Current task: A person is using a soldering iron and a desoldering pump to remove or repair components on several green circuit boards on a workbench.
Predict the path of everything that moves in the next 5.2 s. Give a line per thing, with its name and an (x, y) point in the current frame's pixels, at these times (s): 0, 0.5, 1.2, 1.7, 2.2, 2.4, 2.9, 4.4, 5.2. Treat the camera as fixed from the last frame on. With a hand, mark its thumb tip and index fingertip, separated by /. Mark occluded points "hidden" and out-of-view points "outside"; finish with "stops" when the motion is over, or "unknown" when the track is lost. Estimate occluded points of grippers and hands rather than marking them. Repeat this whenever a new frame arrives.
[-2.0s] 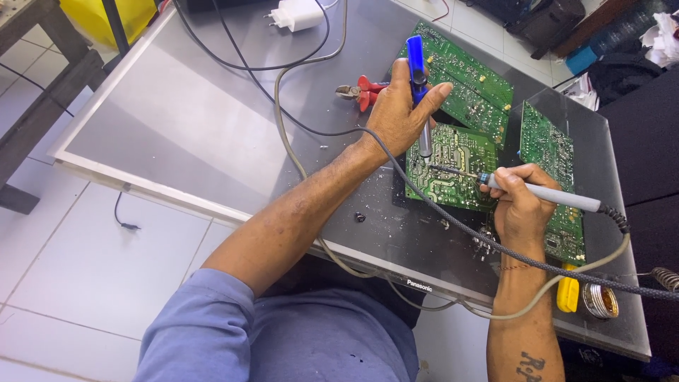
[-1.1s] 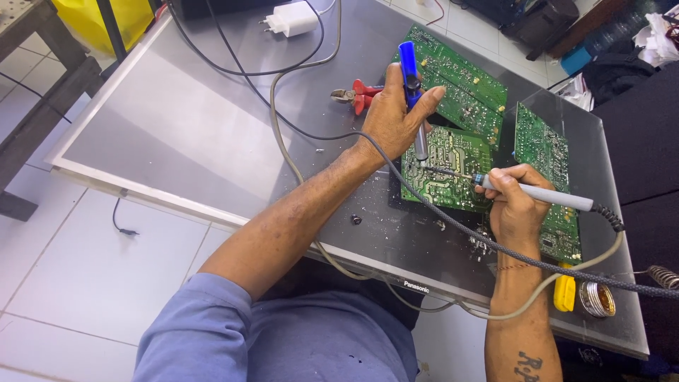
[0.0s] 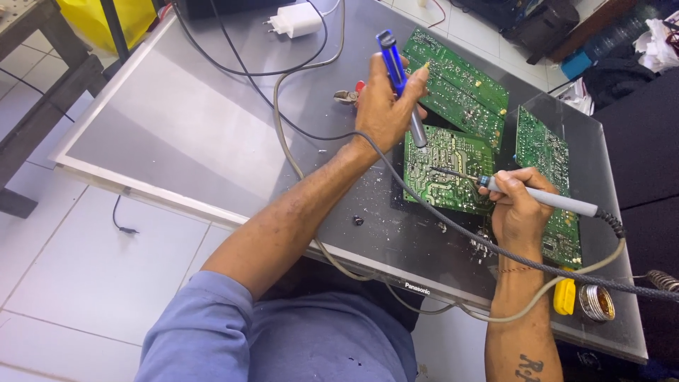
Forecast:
blue desoldering pump: (402, 89) (414, 101) (412, 102) (412, 101) (412, 101) (412, 101) (411, 101) (405, 96) (415, 117)
left hand: (422, 70)/(408, 65) (436, 87)/(422, 80) (434, 88)/(420, 82) (434, 88)/(420, 81) (434, 88)/(420, 81) (434, 88)/(419, 81) (433, 87)/(419, 80) (425, 77)/(411, 72) (448, 84)/(436, 95)

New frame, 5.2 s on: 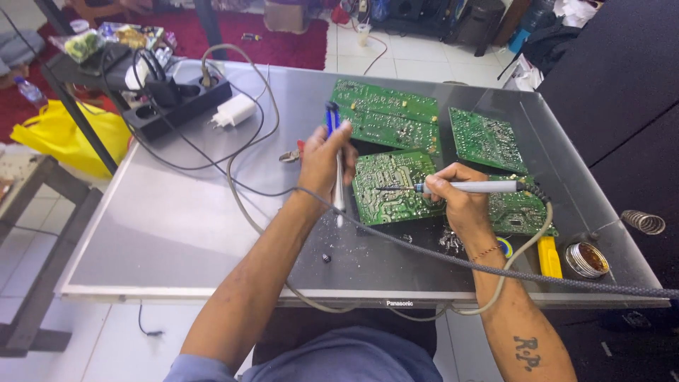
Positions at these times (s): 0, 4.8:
left hand: (349, 126)/(348, 136) (357, 333)/(336, 343)

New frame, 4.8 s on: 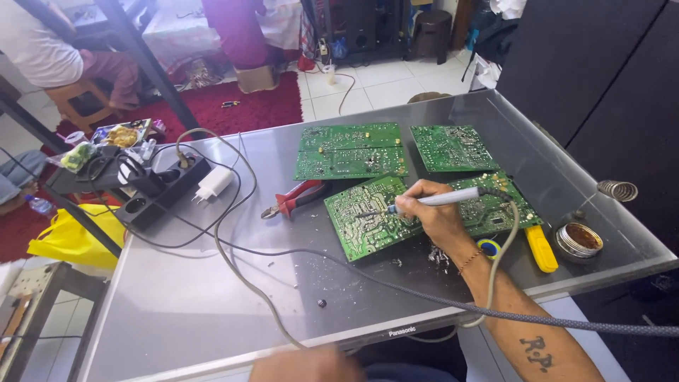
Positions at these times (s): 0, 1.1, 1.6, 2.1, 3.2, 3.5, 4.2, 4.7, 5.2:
grey soldering iron: (424, 202) (485, 238) (477, 218) (437, 218) (459, 219) (445, 199) (444, 205) (447, 216) (448, 216)
blue desoldering pump: hidden (313, 202) (323, 227) (316, 234) (311, 194) stops
square green circuit board: (372, 216) (372, 216) (373, 217) (366, 215) (359, 220) stops
left hand: (362, 378)/outside (333, 175)/(339, 167) (343, 210)/(333, 209) (336, 227)/(320, 213) (317, 181)/(305, 174) (322, 183)/(309, 177) stops
right hand: (398, 199)/(401, 209) (454, 229)/(462, 216) (459, 205)/(456, 199) (412, 206)/(410, 205) (436, 213)/(437, 215) (421, 199)/(422, 200) (418, 207)/(419, 205) (424, 218)/(419, 211) (425, 215)/(422, 212)

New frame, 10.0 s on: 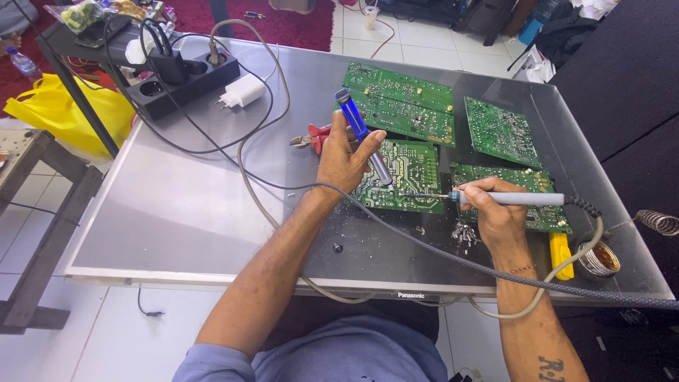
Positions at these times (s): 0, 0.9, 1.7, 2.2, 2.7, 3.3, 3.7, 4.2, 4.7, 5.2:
grey soldering iron: (492, 197) (489, 194) (488, 195) (490, 195) (488, 198) (499, 157) (490, 156) stops
left hand: (382, 133)/(363, 118) (382, 133)/(363, 118) (383, 132)/(362, 118) (382, 133)/(362, 119) (382, 133)/(361, 118) (380, 130)/(360, 118) (378, 128)/(359, 117) (373, 127)/(356, 119) (357, 116)/(345, 115) (361, 117)/(340, 113)
right hand: (467, 187)/(465, 185) (462, 182)/(462, 180) (461, 183)/(462, 182) (463, 182)/(463, 181) (461, 184)/(461, 184) (471, 154)/(472, 155) (465, 153)/(466, 156) stops

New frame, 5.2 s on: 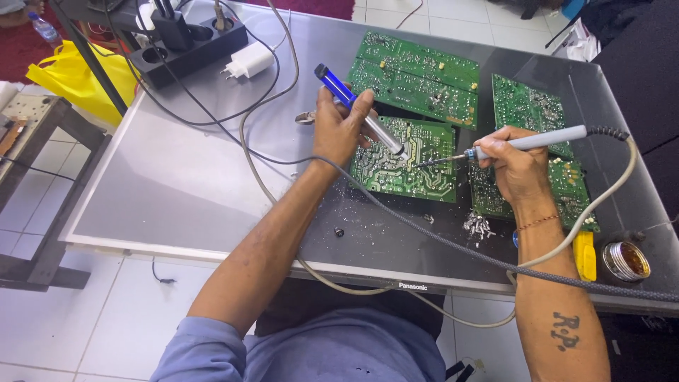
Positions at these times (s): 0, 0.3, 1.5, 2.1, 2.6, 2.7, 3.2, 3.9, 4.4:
grey soldering iron: (509, 145) (510, 146) (512, 147) (510, 148) (512, 148) (512, 148) (512, 146) (513, 151) (496, 199)
left hand: (370, 93)/(348, 88) (375, 99)/(354, 89) (384, 104)/(361, 91) (383, 104)/(360, 91) (384, 105)/(361, 91) (383, 105)/(361, 92) stops
right hand: (482, 141)/(485, 145) (482, 143)/(484, 144) (485, 143)/(485, 143) (480, 145)/(481, 142) (481, 144)/(482, 142) (481, 143)/(482, 143) (482, 141)/(484, 145) (480, 146)/(481, 146) (467, 183)/(466, 180)

